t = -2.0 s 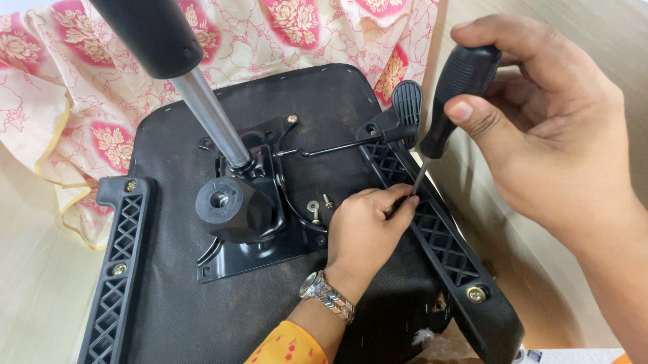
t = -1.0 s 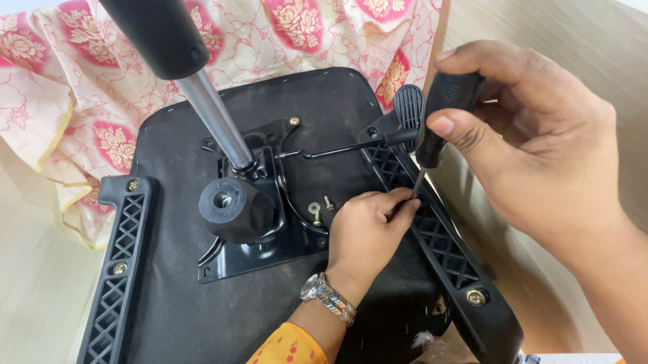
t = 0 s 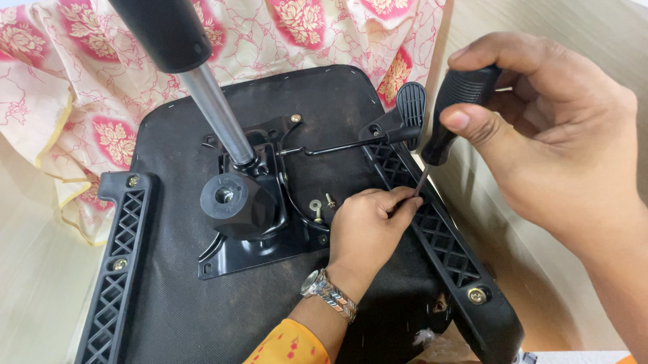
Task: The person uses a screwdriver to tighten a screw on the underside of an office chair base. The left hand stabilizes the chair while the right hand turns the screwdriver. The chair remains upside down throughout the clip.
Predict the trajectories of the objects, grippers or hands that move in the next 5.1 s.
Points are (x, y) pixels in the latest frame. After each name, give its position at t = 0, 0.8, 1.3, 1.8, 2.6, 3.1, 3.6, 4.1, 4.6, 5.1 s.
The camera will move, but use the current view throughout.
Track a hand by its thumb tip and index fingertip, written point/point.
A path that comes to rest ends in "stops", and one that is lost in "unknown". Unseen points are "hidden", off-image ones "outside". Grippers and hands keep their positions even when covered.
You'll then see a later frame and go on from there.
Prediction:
black-handled screwdriver: (451, 119) (451, 114) (439, 124) (452, 119) (458, 113) (452, 112) (448, 121) (439, 124) (437, 126) (455, 114)
right hand: (449, 114)/(463, 65) (449, 106)/(462, 60) (446, 124)/(448, 64) (433, 123)/(461, 59) (447, 109)/(482, 53) (451, 119)/(474, 46) (430, 128)/(455, 60) (442, 126)/(446, 67) (443, 125)/(450, 76) (441, 119)/(470, 49)

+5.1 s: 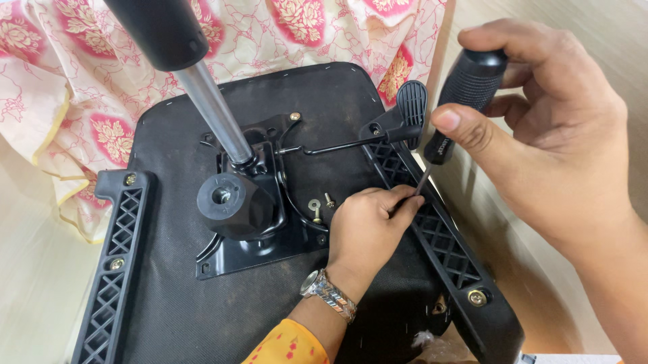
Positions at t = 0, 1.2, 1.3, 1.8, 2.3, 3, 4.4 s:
black-handled screwdriver: (457, 113) (448, 114) (448, 113) (439, 121) (445, 115) stops
right hand: (443, 119)/(473, 47) (453, 109)/(469, 59) (442, 114)/(467, 51) (439, 127)/(449, 76) (452, 112)/(458, 38) (446, 117)/(461, 58) (445, 122)/(462, 55)

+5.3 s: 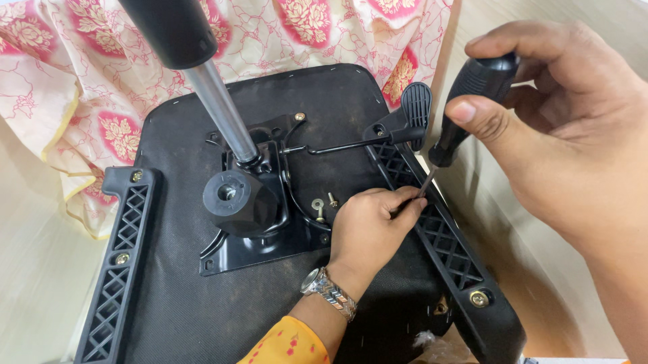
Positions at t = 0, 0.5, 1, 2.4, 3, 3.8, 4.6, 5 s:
black-handled screwdriver: (462, 119) (448, 123) (449, 123) (443, 123) (449, 122) (440, 121) (446, 124) (456, 120)
right hand: (453, 106)/(480, 49) (457, 116)/(465, 72) (449, 121)/(468, 75) (450, 126)/(462, 63) (457, 117)/(471, 64) (458, 121)/(464, 70) (463, 120)/(465, 64) (445, 115)/(468, 61)

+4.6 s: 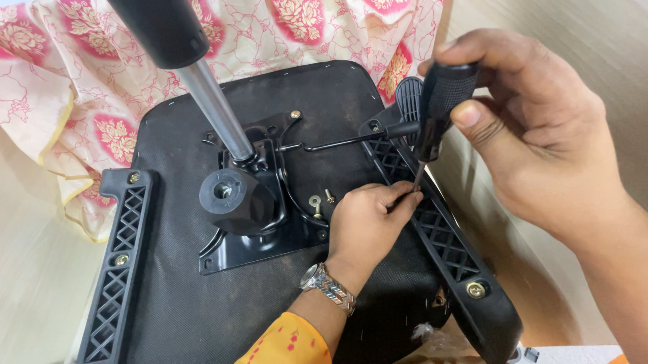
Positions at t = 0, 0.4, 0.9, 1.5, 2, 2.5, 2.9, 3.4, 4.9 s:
black-handled screwdriver: (438, 117) (448, 113) (432, 115) (438, 112) (452, 116) (436, 116) (445, 110) (438, 111) (439, 112)
right hand: (455, 113)/(455, 57) (437, 109)/(459, 53) (439, 112)/(444, 60) (442, 123)/(452, 50) (439, 113)/(467, 56) (438, 112)/(443, 50) (429, 108)/(451, 41) (447, 110)/(452, 54) (451, 105)/(457, 51)

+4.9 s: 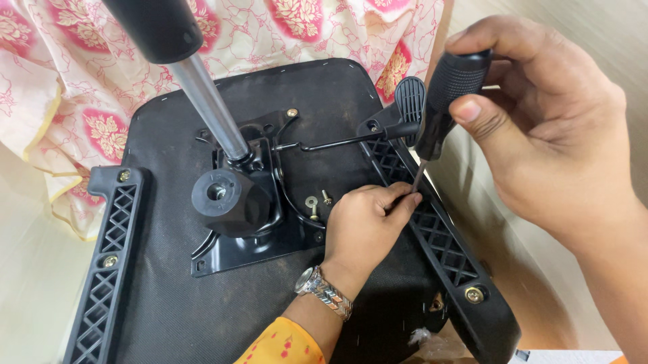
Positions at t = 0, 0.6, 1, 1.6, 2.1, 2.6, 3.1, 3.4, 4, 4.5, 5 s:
black-handled screwdriver: (442, 112) (457, 102) (444, 108) (436, 104) (449, 108) (441, 112) (451, 112) (441, 118) stops
right hand: (455, 105)/(462, 50) (446, 102)/(482, 36) (444, 113)/(470, 59) (462, 92)/(453, 31) (443, 109)/(479, 57) (445, 113)/(470, 30) (435, 116)/(465, 47) (439, 117)/(454, 55) (434, 121)/(455, 64) (451, 116)/(461, 56) (448, 115)/(463, 63)

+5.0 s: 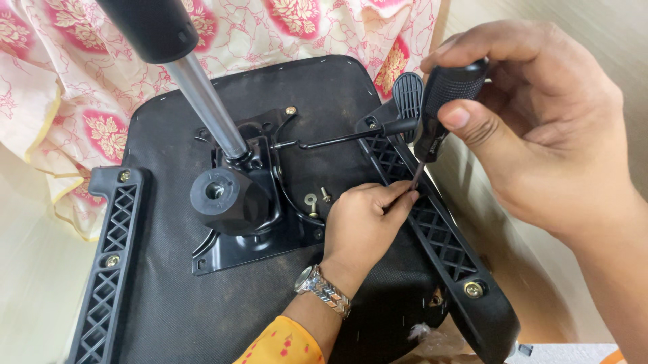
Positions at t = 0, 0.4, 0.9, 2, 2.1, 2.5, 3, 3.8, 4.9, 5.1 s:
black-handled screwdriver: (439, 116) (442, 111) (435, 118) (449, 96) (454, 99) (446, 104) (449, 108) (443, 115) (435, 122) (441, 110)
right hand: (445, 111)/(459, 58) (431, 120)/(450, 45) (443, 123)/(451, 69) (454, 87)/(471, 25) (437, 104)/(471, 33) (446, 103)/(462, 46) (447, 102)/(468, 53) (430, 114)/(452, 59) (439, 126)/(440, 92) (442, 111)/(455, 41)

